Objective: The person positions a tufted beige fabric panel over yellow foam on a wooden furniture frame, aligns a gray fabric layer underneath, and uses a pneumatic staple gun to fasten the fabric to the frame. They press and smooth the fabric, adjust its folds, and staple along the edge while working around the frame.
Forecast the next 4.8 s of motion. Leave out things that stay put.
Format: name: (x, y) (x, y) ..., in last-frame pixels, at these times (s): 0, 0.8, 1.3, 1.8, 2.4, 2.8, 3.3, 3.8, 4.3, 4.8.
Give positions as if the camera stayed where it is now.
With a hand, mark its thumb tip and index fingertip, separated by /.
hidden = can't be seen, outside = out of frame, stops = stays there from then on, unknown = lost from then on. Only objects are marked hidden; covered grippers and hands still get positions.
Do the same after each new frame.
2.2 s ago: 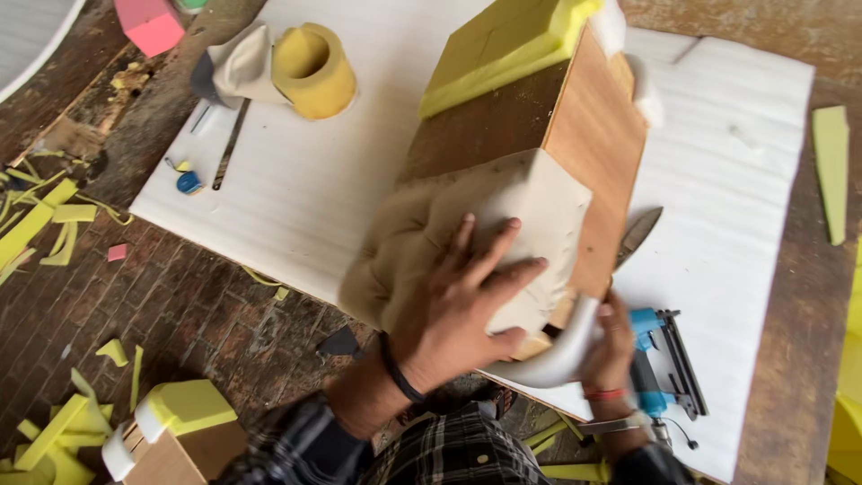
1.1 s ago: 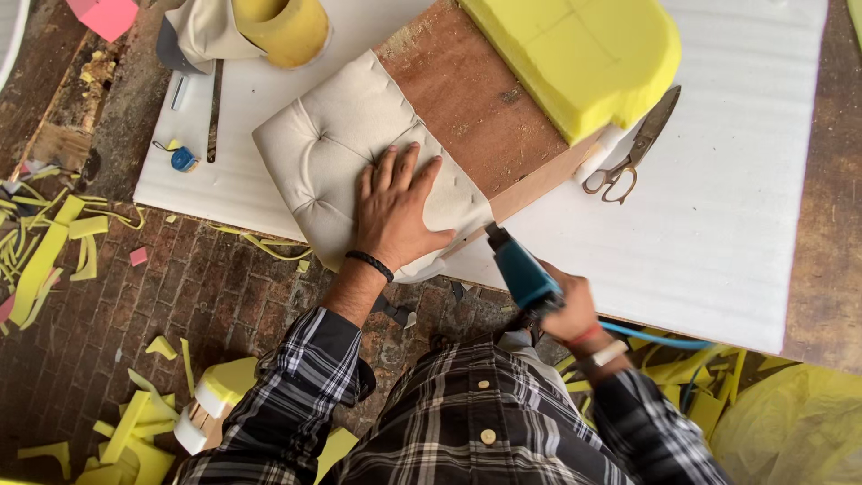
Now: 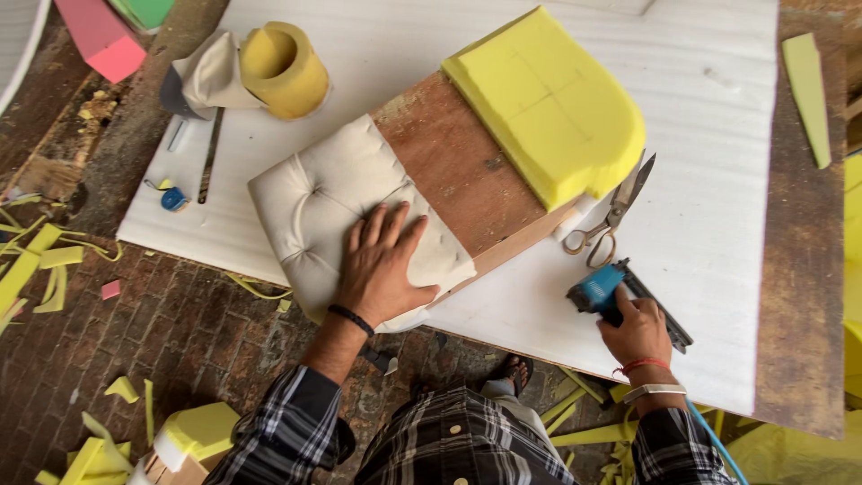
padded wooden furniture frame: (451, 168) (445, 167) (444, 166) (444, 166) (441, 166) (445, 168) (479, 181) (460, 186) (451, 164) (439, 156)
blue pneumatic staple gun: (620, 299) (604, 315) (604, 315) (621, 315) (634, 327) stops
large metal scissors: (613, 216) (652, 188) (658, 191) (654, 212) stops
left hand: (432, 288)/(421, 215) (432, 285)/(410, 220) (432, 286)/(411, 221) (437, 285)/(414, 218) (430, 283)/(415, 229) (402, 279)/(422, 260) (351, 160)/(382, 136) (367, 104)/(408, 81) (347, 281)/(334, 229) (275, 263)/(279, 243)
right hand: (600, 319)/(616, 285) (641, 199)/(668, 194) (612, 237)/(650, 207) (576, 317)/(572, 281) (489, 84)/(488, 46) (447, 71)/(466, 49) (585, 163)/(593, 151) (523, 260)/(573, 280) (529, 231)/(599, 229) (433, 246)/(471, 214)

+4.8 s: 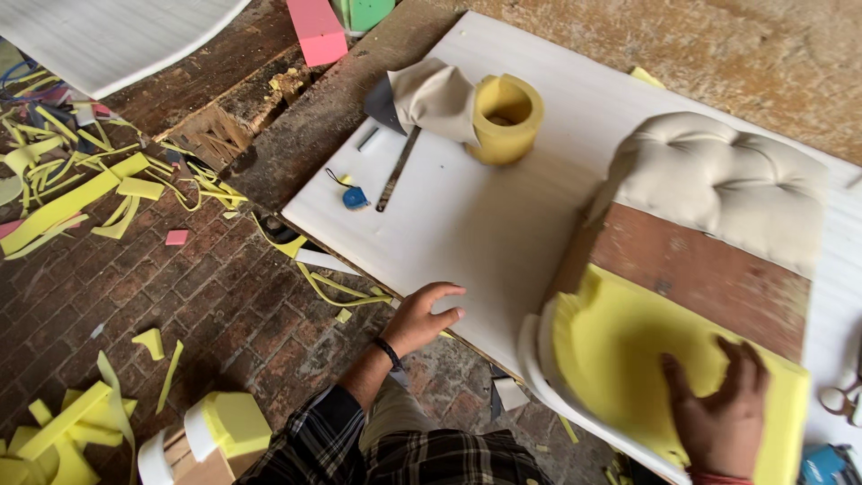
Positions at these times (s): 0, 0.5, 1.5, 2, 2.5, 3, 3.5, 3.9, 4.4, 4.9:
padded wooden furniture frame: (694, 276) (718, 299) stops
beige fabric piece with gray backing: (424, 101) (424, 101) (389, 233) (508, 446) (490, 477) (526, 427) outside (678, 401) (649, 391) (712, 422)
left hand: (460, 311)/(462, 290) (413, 175)/(408, 159) (412, 304)/(414, 306) (537, 377)/(567, 352) (528, 442)/(540, 476) (496, 327)/(490, 320) (498, 359)/(503, 342) (589, 236)/(591, 197) (517, 383)/(515, 384) (616, 333)/(619, 284)
right hand: (665, 364)/(720, 347) (417, 258)/(438, 238) (452, 313)/(503, 279) outside outside outside outside (809, 477)/outside outside outside

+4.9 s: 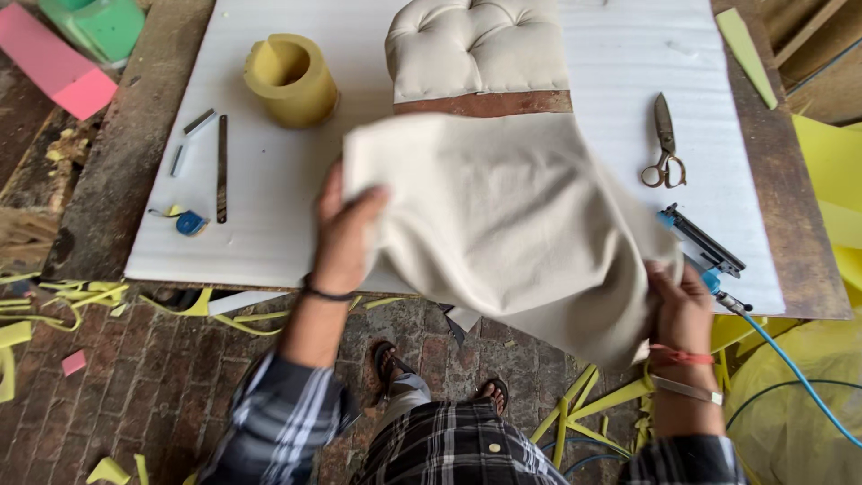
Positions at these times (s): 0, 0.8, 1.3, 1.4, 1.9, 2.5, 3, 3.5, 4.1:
beige fabric piece with gray backing: (512, 222) (563, 313) (577, 276) (548, 282) (510, 321) (488, 241) (501, 234) (429, 213) (487, 230)
left hand: (384, 190)/(376, 151) (442, 407)/(447, 403) (498, 342)/(536, 308) (453, 328)/(480, 307) (326, 337)/(322, 325) (323, 152)/(312, 134) (447, 239)/(444, 203) (469, 263)/(462, 251) (355, 169)/(329, 178)
right hand: (656, 264)/(651, 257) (698, 341)/(667, 302) (564, 350)/(562, 283) (583, 325)/(621, 274) (685, 370)/(687, 356) (645, 108)/(654, 103) (637, 254)/(630, 247) (444, 280)/(431, 235) (600, 228)/(604, 219)

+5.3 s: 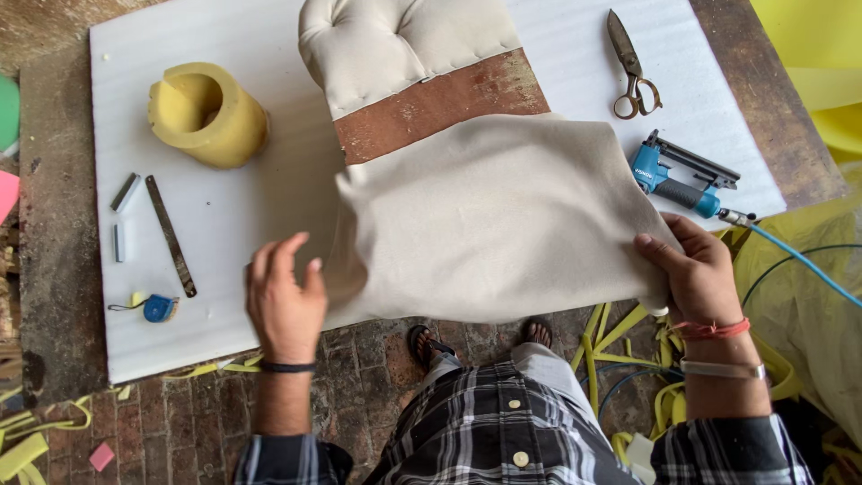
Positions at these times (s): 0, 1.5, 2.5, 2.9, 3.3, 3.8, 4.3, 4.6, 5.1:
beige fabric piece with gray backing: (492, 222) (422, 223) (445, 216) (450, 209) (445, 220) (444, 216) (462, 218) (456, 219) (443, 207)
left hand: (314, 260)/(300, 236) (405, 232)/(391, 218) (510, 211)/(477, 187) (515, 215)/(480, 183) (469, 312)/(442, 288) (486, 297)/(484, 295) (502, 305)/(502, 303) (511, 296)/(514, 293) (533, 212)/(521, 197)
right hand: (643, 237)/(638, 219) (524, 194)/(520, 200) (524, 202)/(525, 212) (531, 193)/(538, 193) (531, 182)/(537, 182) (530, 176)/(537, 175) (539, 171)/(537, 173) (538, 170)/(540, 173) (533, 185)/(541, 184)

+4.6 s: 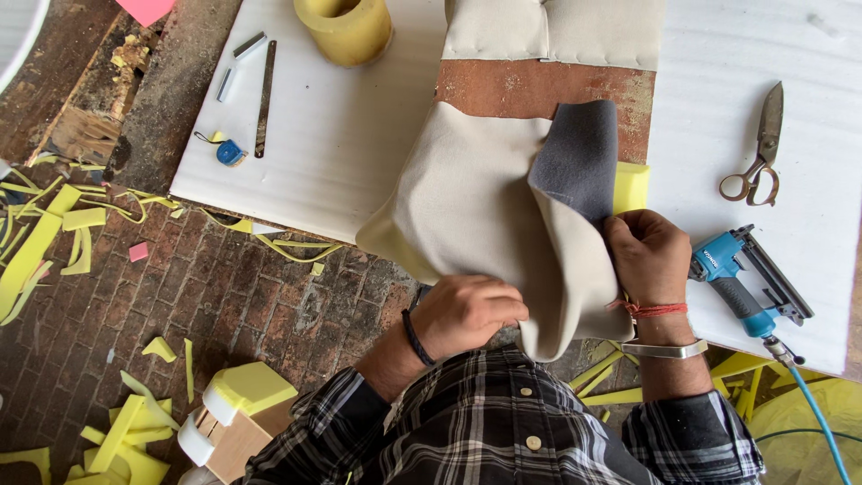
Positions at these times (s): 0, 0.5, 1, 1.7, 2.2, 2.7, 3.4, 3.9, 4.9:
beige fabric piece with gray backing: (509, 222) (502, 205) (516, 197) (511, 201) (515, 220) (508, 221) (497, 213) (487, 186) (487, 186)
left hand: (521, 318)/(525, 317) (585, 254)/(582, 234) (552, 238)/(536, 244) (575, 240)/(585, 213) (411, 169)/(385, 154) (406, 166)/(395, 172) (388, 167)/(374, 165) (347, 112)/(335, 94) (333, 104)/(322, 107)
right hand: (616, 218)/(616, 222) (602, 229)/(610, 232) (566, 303)/(572, 275) (559, 330)/(555, 309) (588, 214)/(600, 219) (610, 224)/(612, 230) (591, 204)/(629, 180) (411, 190)/(416, 153) (439, 167)/(450, 155)

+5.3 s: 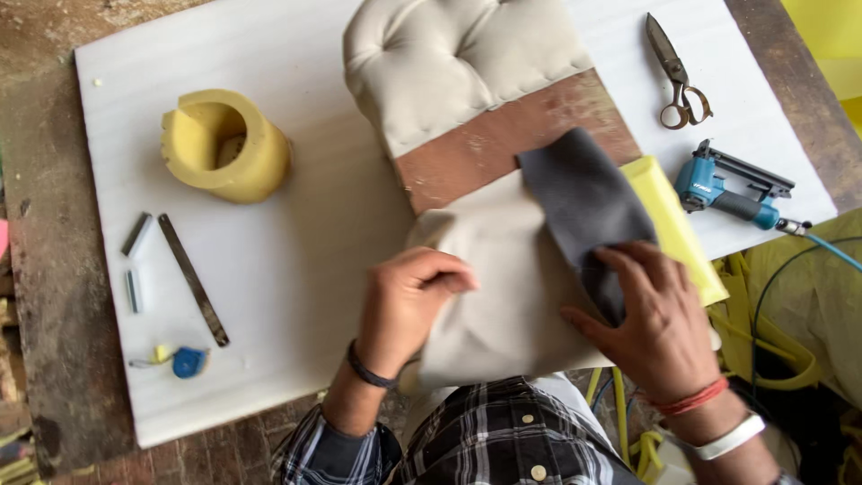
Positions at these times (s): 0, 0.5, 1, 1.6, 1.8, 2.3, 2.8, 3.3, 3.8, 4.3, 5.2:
beige fabric piece with gray backing: (532, 269) (511, 256) (498, 261) (507, 260) (512, 257) (515, 256) (514, 255) stops
left hand: (466, 276)/(464, 271) (536, 231)/(542, 227) (529, 244)/(524, 238) (555, 247)/(551, 247) (579, 258)/(568, 255) (564, 273)/(565, 249) (582, 279)/(573, 256) (582, 289)/(569, 239) (667, 254)/(629, 184) (641, 257)/(609, 211) (601, 243)/(596, 223)
right hand: (569, 303)/(606, 256) (633, 286)/(618, 270) (598, 233)/(589, 241) (591, 245)/(591, 249) (593, 244)/(596, 247) (611, 225)/(594, 233) (605, 230)/(594, 238) (603, 236)/(603, 243) (599, 225)/(596, 234) (594, 223)/(590, 234) (603, 229)/(602, 223)

